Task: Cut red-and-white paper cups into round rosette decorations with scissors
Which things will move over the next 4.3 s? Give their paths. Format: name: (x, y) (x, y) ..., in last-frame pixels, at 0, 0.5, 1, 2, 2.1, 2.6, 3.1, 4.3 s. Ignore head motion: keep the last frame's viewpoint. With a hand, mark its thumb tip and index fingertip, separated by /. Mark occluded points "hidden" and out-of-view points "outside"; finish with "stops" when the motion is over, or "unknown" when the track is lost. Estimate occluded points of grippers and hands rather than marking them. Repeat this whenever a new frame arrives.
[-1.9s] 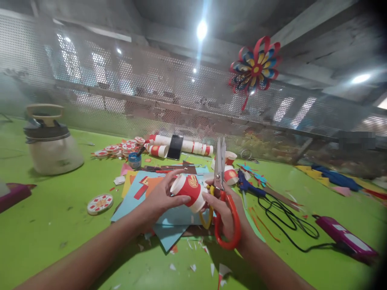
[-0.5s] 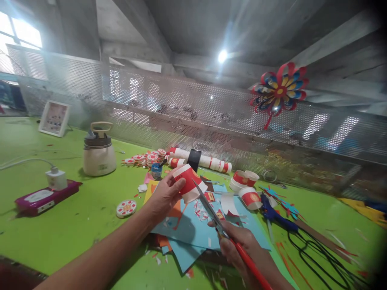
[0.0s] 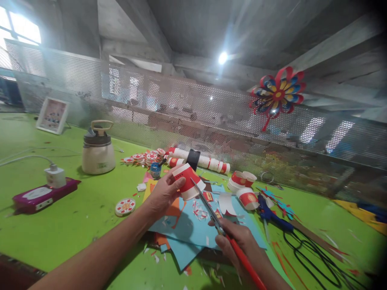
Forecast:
red-handled scissors: (225, 234) (225, 231) (224, 231) (234, 240) (233, 239) (235, 231) (226, 229) (227, 227)
red-and-white paper cup: (188, 181) (192, 185) (193, 187) (195, 198) (195, 198) (186, 183) (189, 179) (196, 183)
left hand: (186, 178)/(186, 165) (189, 182)/(189, 169) (189, 182)/(191, 172) (183, 203)/(195, 178) (184, 203)/(194, 183) (180, 188)/(181, 174) (186, 187)/(183, 174) (198, 194)/(189, 181)
right hand: (214, 235)/(210, 233) (220, 230)/(209, 233) (215, 230)/(214, 242) (227, 248)/(213, 243) (227, 248)/(215, 245) (224, 234)/(223, 220) (212, 238)/(218, 221) (233, 232)/(221, 212)

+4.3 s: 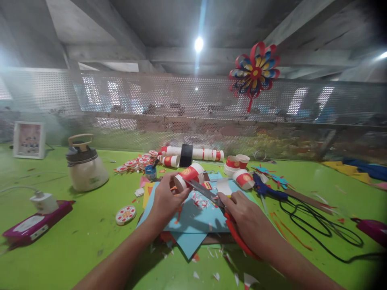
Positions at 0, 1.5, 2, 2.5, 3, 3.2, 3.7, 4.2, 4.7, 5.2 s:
left hand: (192, 187)/(182, 177) (184, 179)/(181, 174) (188, 182)/(182, 175) (186, 180)/(183, 178) (186, 181)/(183, 177) (185, 180)/(182, 176) (187, 181)/(183, 174) (188, 183)/(187, 173) (184, 179)/(181, 176) (184, 180)/(181, 176)
right hand: (231, 214)/(218, 198) (226, 211)/(214, 207) (223, 212)/(214, 212) (218, 212)/(212, 213) (220, 212)/(214, 213) (215, 212)/(209, 209) (215, 212)/(212, 215) stops

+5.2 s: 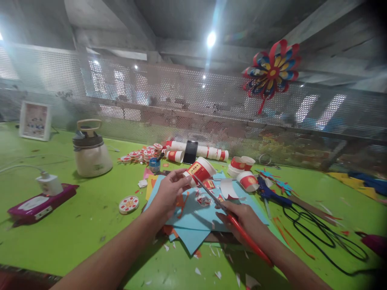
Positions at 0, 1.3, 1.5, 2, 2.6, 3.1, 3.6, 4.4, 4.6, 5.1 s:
left hand: (193, 176)/(188, 171) (194, 176)/(190, 171) (195, 178)/(191, 173) (192, 177)/(190, 172) (195, 181)/(190, 170) (196, 182)/(193, 171) (191, 176)/(190, 169) (196, 180)/(191, 169) stops

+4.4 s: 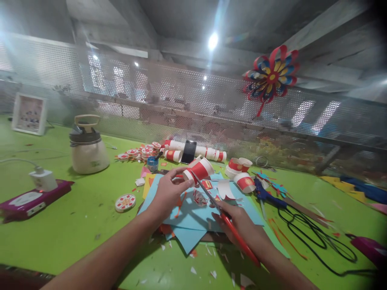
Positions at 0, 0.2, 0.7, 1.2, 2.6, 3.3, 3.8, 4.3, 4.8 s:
red-handled scissors: (223, 213) (223, 214) (223, 214) (222, 213) (220, 215) (222, 204) (222, 211) stops
red-and-white paper cup: (198, 171) (198, 170) (198, 170) (197, 170) (192, 174) (190, 177) (195, 176) (193, 172) (191, 171)
left hand: (193, 180)/(189, 169) (195, 181)/(191, 170) (195, 182)/(190, 170) (194, 183)/(189, 170) (194, 185)/(185, 162) (192, 178)/(187, 169) (196, 180)/(192, 167) (195, 177)/(190, 161) (193, 176)/(189, 162)
right hand: (214, 211)/(211, 216) (217, 212)/(211, 212) (218, 213)/(213, 216) (220, 212)/(210, 212) (216, 212)/(212, 217) (222, 204)/(217, 207) (223, 210)/(212, 200) (225, 215)/(213, 198) (223, 217)/(212, 199)

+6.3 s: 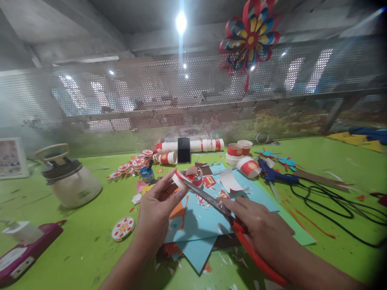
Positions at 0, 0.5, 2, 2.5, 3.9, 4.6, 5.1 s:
left hand: (185, 188)/(176, 169) (186, 188)/(176, 169) (182, 185)/(177, 171) (179, 183)/(177, 174) (179, 182)/(176, 174) (182, 185)/(176, 174) (178, 182)/(174, 170)
right hand: (236, 220)/(219, 206) (233, 222)/(218, 207) (229, 222)/(218, 215) (234, 220)/(217, 208) (233, 222)/(217, 209) (226, 223)/(214, 215) (228, 223)/(217, 224)

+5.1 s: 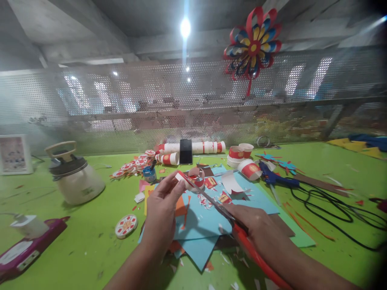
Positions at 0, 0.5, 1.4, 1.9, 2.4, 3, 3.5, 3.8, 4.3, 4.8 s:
left hand: (183, 181)/(179, 170) (185, 181)/(182, 173) (187, 183)/(182, 172) (183, 180)/(180, 170) (184, 180)/(181, 172) (187, 182)/(183, 176) (185, 180)/(181, 175) (186, 181)/(182, 176) stops
right hand: (230, 222)/(219, 223) (231, 223)/(218, 216) (229, 222)/(221, 224) (230, 222)/(218, 215) (230, 222)/(219, 218) (232, 222)/(216, 211) (232, 221)/(215, 211) (231, 221)/(216, 212) (229, 222)/(221, 225) (232, 222)/(218, 216)

